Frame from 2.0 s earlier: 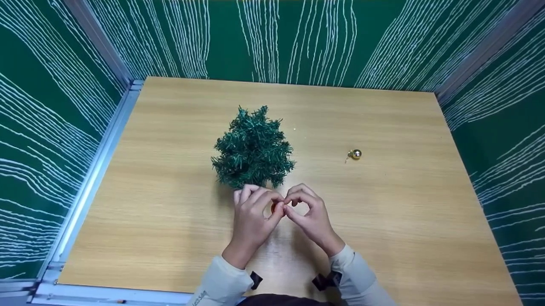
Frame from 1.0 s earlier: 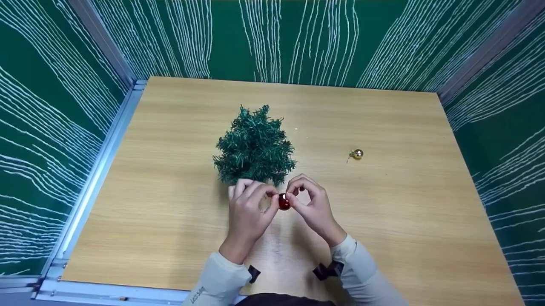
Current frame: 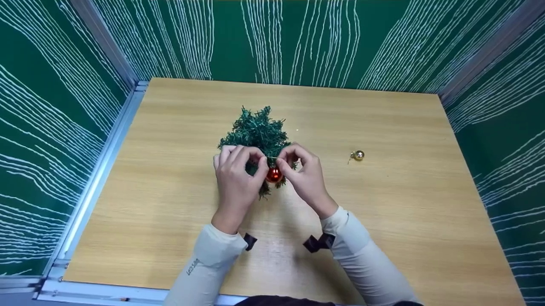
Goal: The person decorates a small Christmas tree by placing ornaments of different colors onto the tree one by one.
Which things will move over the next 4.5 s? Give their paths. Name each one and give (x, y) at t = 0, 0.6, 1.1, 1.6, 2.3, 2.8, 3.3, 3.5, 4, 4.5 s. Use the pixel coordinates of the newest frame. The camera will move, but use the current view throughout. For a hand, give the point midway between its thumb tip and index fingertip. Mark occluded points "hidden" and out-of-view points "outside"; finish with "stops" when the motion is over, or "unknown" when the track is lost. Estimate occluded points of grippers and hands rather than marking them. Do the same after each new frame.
left hand: (274, 155) (272, 156) (275, 160) (259, 166) (239, 176) (244, 185) stops
right hand: (289, 158) (289, 154) (291, 160) (303, 161) (345, 158) (368, 157) (373, 156) (369, 153) (370, 154) (372, 157)

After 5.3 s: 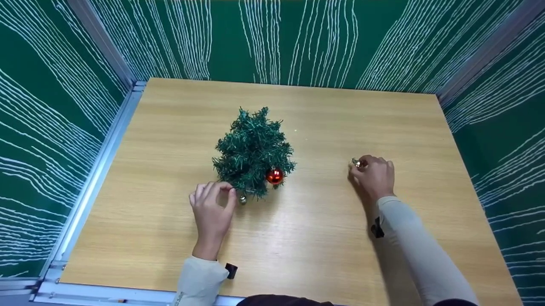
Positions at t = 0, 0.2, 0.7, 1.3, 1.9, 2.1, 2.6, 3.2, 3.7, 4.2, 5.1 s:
gold ball ornament: (359, 164) (357, 166) (358, 168) (354, 169) (351, 171) (347, 172) (342, 180) (333, 187) (323, 192) (316, 196) (311, 199)
left hand: (243, 186) (243, 187) (243, 186) (242, 186) (239, 184) (237, 183) (232, 180) (224, 176) (222, 172) (220, 169) (218, 170)
right hand: (367, 162) (364, 165) (367, 166) (364, 167) (361, 169) (358, 171) (352, 178) (343, 185) (334, 190) (328, 194) (321, 196)

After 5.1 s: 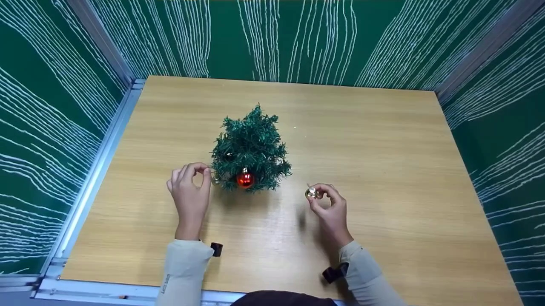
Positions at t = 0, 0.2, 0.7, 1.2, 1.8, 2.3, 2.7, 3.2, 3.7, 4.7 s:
gold ball ornament: (311, 194) (309, 194) (301, 194) (293, 198) (290, 202) (286, 207) (282, 206) (279, 201) (275, 195) (272, 194)
left hand: (219, 167) (219, 169) (259, 198) (293, 200) (295, 200) (292, 200) (292, 199) (290, 196) (284, 189) (279, 186)
right hand: (321, 192) (319, 191) (312, 193) (303, 196) (299, 200) (295, 205) (291, 204) (290, 197) (289, 188) (287, 181)

